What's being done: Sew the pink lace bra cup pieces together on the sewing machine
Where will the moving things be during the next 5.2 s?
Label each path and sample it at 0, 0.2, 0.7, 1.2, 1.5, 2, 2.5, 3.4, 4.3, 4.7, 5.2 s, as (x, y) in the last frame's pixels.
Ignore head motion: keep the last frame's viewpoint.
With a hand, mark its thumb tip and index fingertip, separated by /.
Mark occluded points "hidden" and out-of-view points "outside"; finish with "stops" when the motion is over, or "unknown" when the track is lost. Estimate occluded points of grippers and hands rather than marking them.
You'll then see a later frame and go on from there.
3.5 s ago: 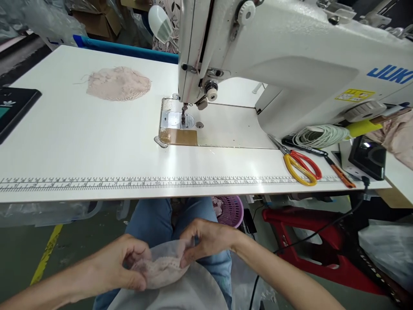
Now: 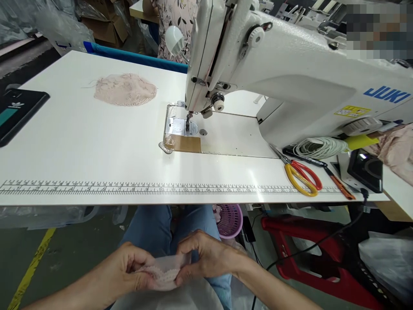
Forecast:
pink lace bra cup piece with mesh lining: (164, 273) (162, 274) (149, 261) (154, 248) (154, 265) (155, 265) (153, 273) (151, 277) (159, 273) (158, 268) (160, 274)
left hand: (161, 282)/(161, 288) (155, 285)/(161, 283) (148, 254)/(123, 273) (141, 249)/(140, 224) (138, 254)/(129, 269) (150, 266)/(140, 277) (152, 266)/(143, 279) (136, 283)/(143, 285) (144, 283)/(135, 287) (149, 273)/(136, 278) (149, 274)/(153, 281)
right hand: (174, 295)/(176, 281) (173, 304)/(176, 285) (165, 252)/(162, 234) (166, 239)/(165, 242) (165, 250)/(167, 248) (157, 272)/(164, 261) (161, 272)/(167, 263) (159, 293)/(164, 269) (163, 279)/(164, 271) (157, 293)/(162, 268) (174, 289)/(169, 267)

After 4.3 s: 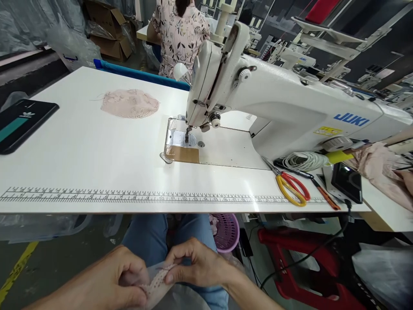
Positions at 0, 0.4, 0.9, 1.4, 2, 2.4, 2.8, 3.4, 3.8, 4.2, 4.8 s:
pink lace bra cup piece with mesh lining: (157, 284) (156, 279) (159, 284) (151, 295) (156, 292) (156, 291) (159, 285) (162, 249) (168, 200) (179, 158) (161, 180)
left hand: (141, 296)/(132, 300) (146, 285)/(133, 290) (147, 285)/(151, 293) (145, 283)/(144, 294) (133, 307)/(147, 305) (132, 307)/(146, 300) (138, 287)/(145, 295) (155, 228)/(133, 240) (177, 189)/(187, 178) (158, 164)/(155, 179) (148, 206)/(169, 207)
right hand: (163, 288)/(162, 282) (157, 303)/(160, 280) (174, 298)/(167, 278) (169, 300)/(164, 285) (170, 295)/(171, 284) (171, 296)/(174, 284) (173, 299)/(168, 270) (230, 206)/(226, 214) (208, 205)/(200, 156) (195, 175)/(203, 180) (170, 198)/(171, 200)

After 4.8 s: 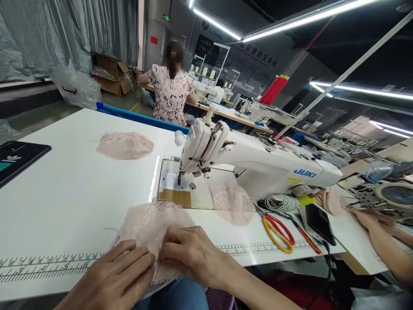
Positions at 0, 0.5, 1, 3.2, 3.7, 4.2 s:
pink lace bra cup piece with mesh lining: (154, 237) (155, 237) (150, 237) (140, 227) (144, 233) outside
left hand: (140, 281)/(160, 274) (142, 272)/(159, 274) (139, 274)/(157, 271) unknown
right hand: (161, 259)/(162, 261) (188, 213)/(181, 222) (176, 251)/(169, 250) (152, 247)/(160, 255) (184, 271)/(185, 261) outside

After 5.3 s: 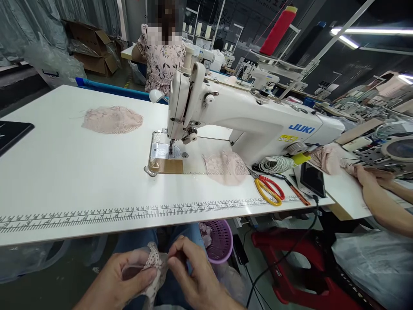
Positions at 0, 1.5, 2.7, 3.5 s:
pink lace bra cup piece with mesh lining: (152, 271) (154, 268) (150, 263) (151, 289)
left hand: (160, 265)/(161, 272) (167, 265)/(164, 268) (165, 269)/(159, 279) (160, 280)/(137, 301)
right hand: (171, 258)/(170, 261) (186, 249)/(186, 260) (162, 256)/(161, 262) (213, 267)/(195, 264)

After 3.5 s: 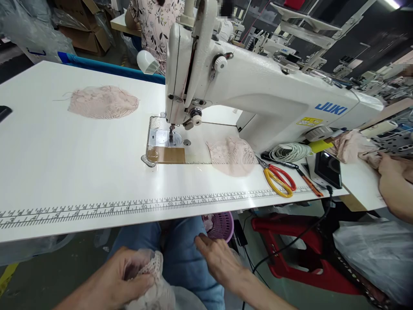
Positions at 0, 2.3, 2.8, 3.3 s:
pink lace bra cup piece with mesh lining: (152, 284) (158, 157) (155, 160) (155, 164)
right hand: (216, 256)/(198, 252) (169, 178)/(179, 182) (169, 182)/(168, 190) (171, 189)/(171, 197)

